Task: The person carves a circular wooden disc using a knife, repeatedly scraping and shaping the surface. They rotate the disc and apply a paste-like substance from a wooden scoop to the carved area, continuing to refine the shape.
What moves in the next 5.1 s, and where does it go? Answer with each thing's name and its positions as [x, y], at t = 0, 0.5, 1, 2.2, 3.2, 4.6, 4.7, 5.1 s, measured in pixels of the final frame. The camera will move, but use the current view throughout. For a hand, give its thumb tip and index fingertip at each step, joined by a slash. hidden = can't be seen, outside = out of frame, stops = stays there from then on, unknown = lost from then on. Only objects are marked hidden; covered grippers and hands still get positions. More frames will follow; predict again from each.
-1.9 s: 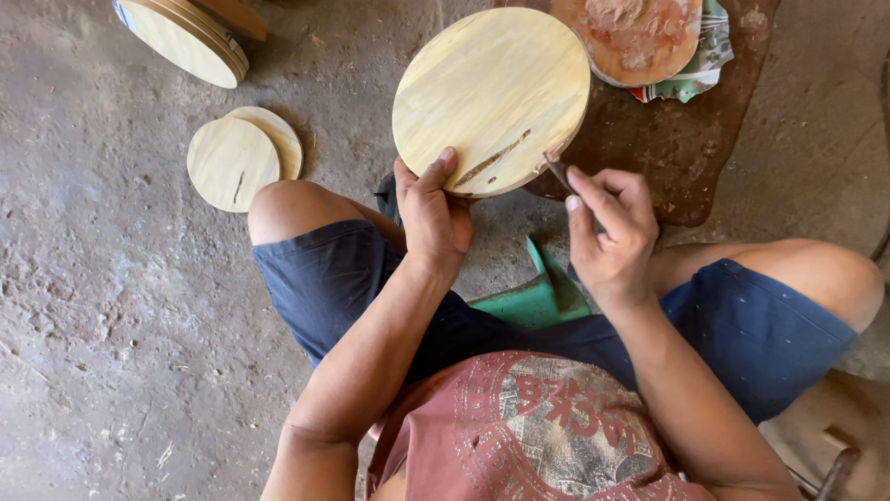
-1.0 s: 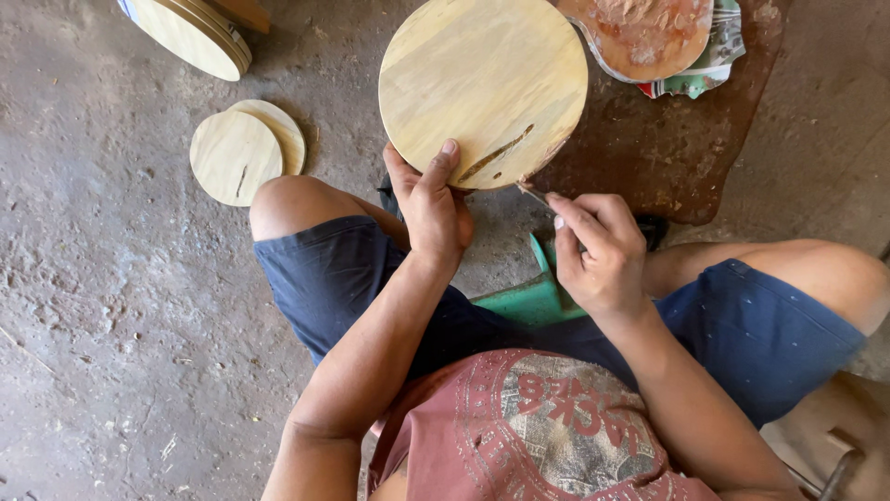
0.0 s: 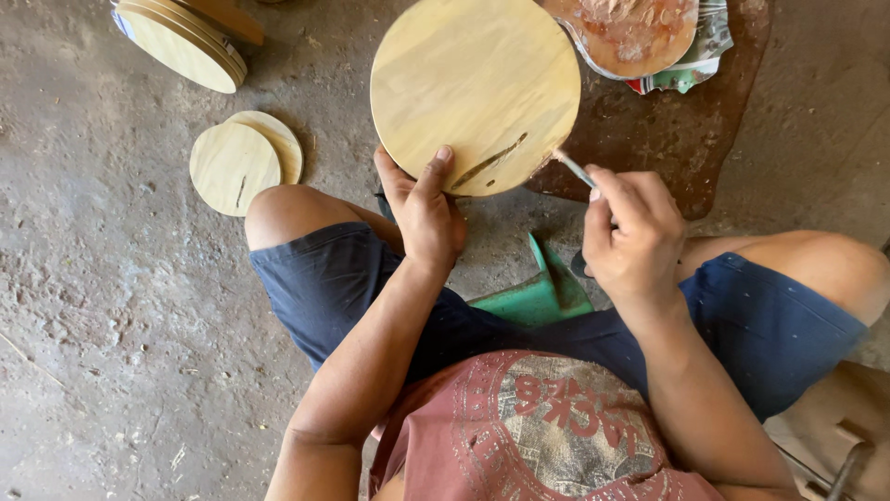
flat metal knife: [598, 186] [563, 192] [573, 196] [570, 194] [601, 174] [551, 211] [558, 215] [576, 216]
right hand: [603, 191]/[597, 166] [548, 198]/[556, 164] [571, 194]/[566, 185] [567, 198]/[569, 169] [600, 178]/[594, 153] [553, 221]/[544, 195] [559, 220]/[549, 196] [559, 216]/[552, 197]

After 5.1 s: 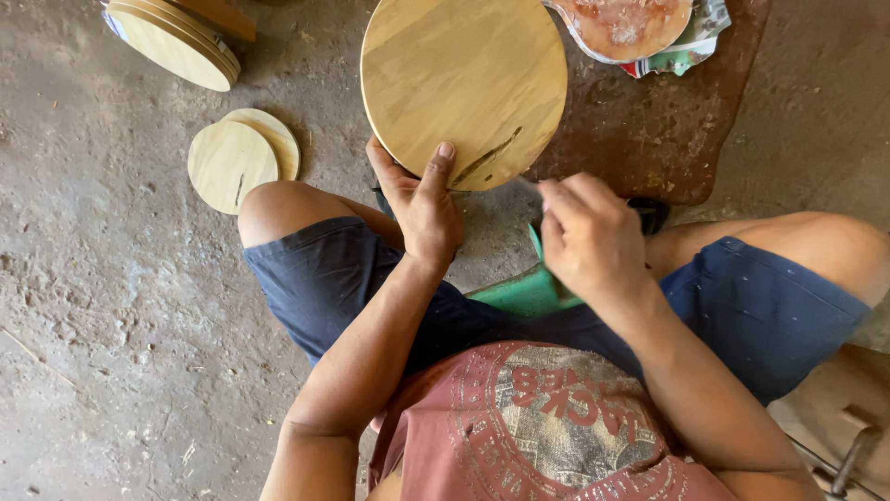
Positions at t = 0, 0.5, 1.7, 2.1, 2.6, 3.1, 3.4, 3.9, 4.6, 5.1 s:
large round wooden disc with a dark crack: [463, 86] [476, 91] [495, 101] [498, 100] [490, 101] [481, 117] [499, 115] [513, 118] stops
flat metal knife: [565, 206] [559, 212] [606, 178] [614, 164] [659, 148] [646, 122] [617, 131] [623, 146] stops
green printed sheet marked 2026: [691, 45] [691, 45] [691, 45] [691, 45] [691, 45] [691, 45] [691, 45] [691, 45] [673, 31] [666, 54]
left hand: [443, 149]/[400, 121] [429, 148]/[406, 128] [447, 154]/[420, 124] [447, 154]/[421, 121] [441, 148]/[422, 125] [450, 165]/[442, 148] [452, 157]/[441, 159] [561, 98]/[559, 77] [612, 95]/[619, 84] [609, 119]/[619, 111]
right hand: [552, 207]/[544, 189] [545, 200]/[546, 195] [546, 200]/[607, 136] [572, 173]/[622, 127] [647, 155]/[656, 140] [648, 121]/[639, 105] [601, 131]/[599, 120] [677, 67]/[676, 53] [651, 86]/[645, 62] [656, 52]/[669, 43]

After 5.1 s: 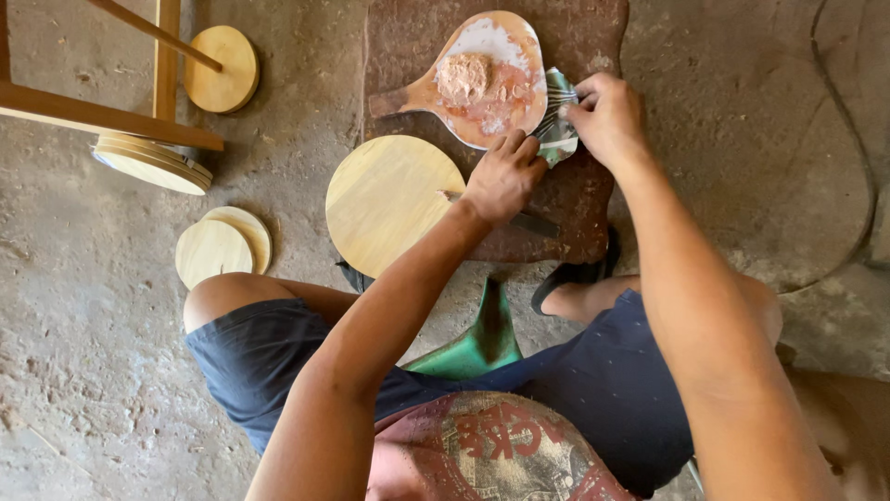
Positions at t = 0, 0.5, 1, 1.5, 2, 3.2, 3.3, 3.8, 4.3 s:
green printed sheet marked 2026: [558, 118] [607, 130] [588, 141] [562, 124] [574, 143] [574, 153] [577, 159] [563, 164] [563, 164]
small green paper scrap: hidden hidden hidden hidden [553, 111] [527, 94] [484, 82] [444, 123] [464, 254]
left hand: [528, 177]/[538, 168] [554, 130]/[544, 101] [566, 99]/[565, 103] [552, 93]/[557, 99] [550, 117]/[546, 125] [528, 108]/[528, 112] [500, 95]/[502, 102] [447, 140]/[446, 145] [448, 259]/[446, 250]
right hand: [563, 112]/[575, 102] [635, 100]/[634, 89] [579, 110]/[580, 96] [574, 96]/[574, 99] [565, 123]/[570, 117] [556, 138]/[565, 128] [561, 136]/[567, 125] [559, 94]/[593, 61] [469, 240]/[470, 232]

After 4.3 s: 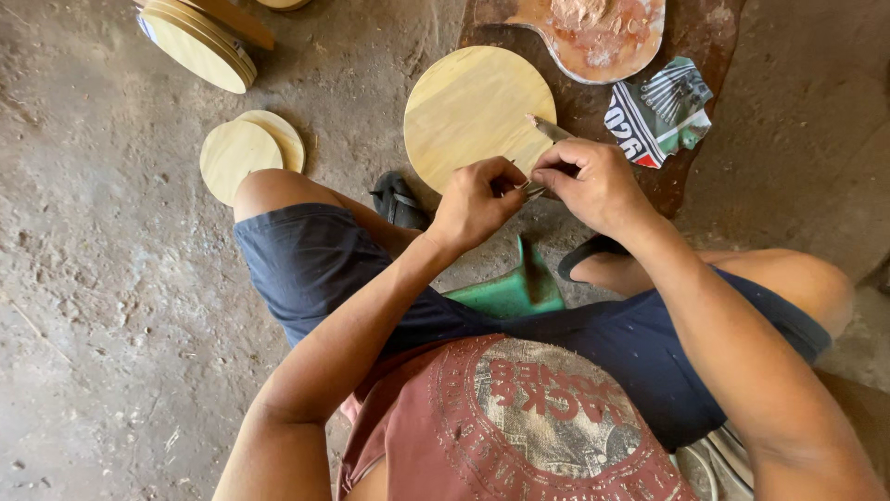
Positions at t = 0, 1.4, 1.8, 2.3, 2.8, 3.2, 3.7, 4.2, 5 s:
left hand: [514, 189]/[512, 181] [523, 198]/[524, 194] [524, 198]/[524, 191] [524, 201]/[524, 191] [521, 201]/[521, 192] [521, 200]/[518, 196] [517, 199]/[518, 193] [478, 202]/[479, 173] [517, 196]/[510, 175]
right hand: [540, 174]/[542, 166] [539, 171]/[543, 162] [546, 187]/[538, 181] [544, 184]/[536, 176] [559, 162]/[556, 160] [543, 172]/[540, 175] [544, 166]/[539, 168] [573, 158]/[563, 144] [540, 184]/[534, 176]

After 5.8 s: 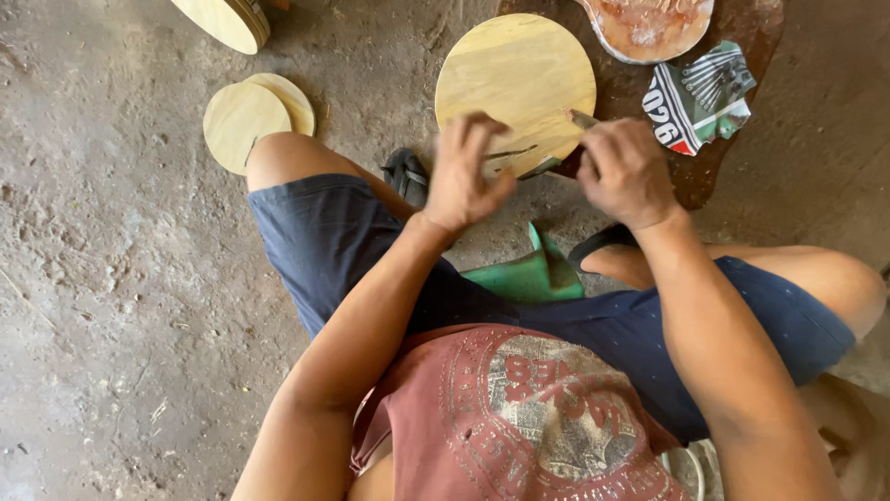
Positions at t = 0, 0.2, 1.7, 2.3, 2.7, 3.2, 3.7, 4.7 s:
large round wooden disc with a dark crack: [516, 96] [515, 90] [531, 127] [530, 118] [519, 107] [524, 100] stops
flat metal knife: [585, 122] [612, 130] hidden [673, 56] [623, 150] [605, 163] [605, 159] [584, 154]
small green paper scrap: [542, 167] [542, 167] [583, 175] [603, 139] [591, 106] [599, 100] [591, 98] [593, 94]
left hand: [495, 162]/[492, 127] [443, 110]/[429, 110] [488, 150]/[487, 154] [491, 160]/[492, 155] [498, 158]/[500, 154] [512, 129]/[435, 100] [516, 133]/[435, 72] [516, 137]/[436, 81]
right hand: [583, 151]/[585, 136] [602, 146]/[619, 118] [681, 40]/[672, 19] [685, 84]/[681, 76] [623, 177]/[626, 160] [590, 195]/[593, 171] [603, 203]/[598, 174] [588, 198]/[589, 172]

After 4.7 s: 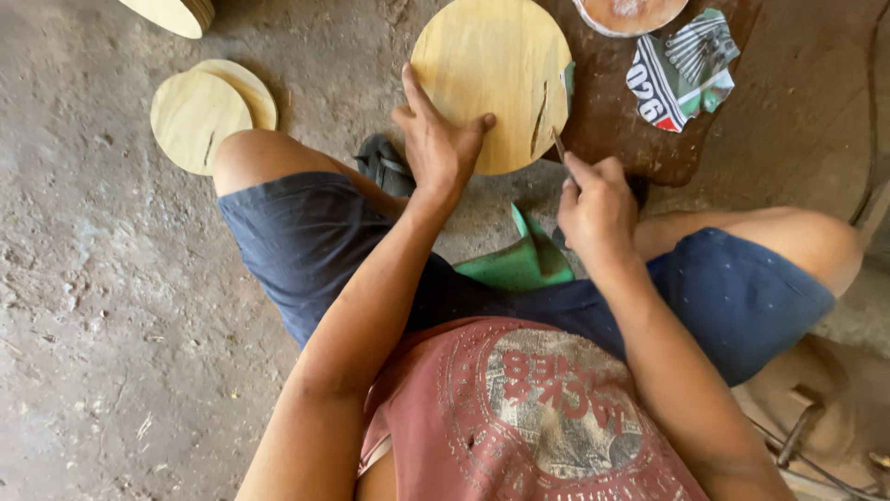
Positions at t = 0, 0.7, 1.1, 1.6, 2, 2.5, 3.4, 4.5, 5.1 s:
flat metal knife: [572, 170] [579, 178] [581, 180] [573, 170] [576, 169] [590, 163] [581, 165] [595, 162] [585, 163]
right hand: [568, 189]/[568, 163] [581, 192]/[571, 162] [580, 184]/[573, 159] [568, 189]/[564, 165] [578, 188]/[568, 159] [587, 174]/[580, 151] [581, 178]/[576, 154] [598, 168]/[587, 150] [587, 177]/[577, 154]

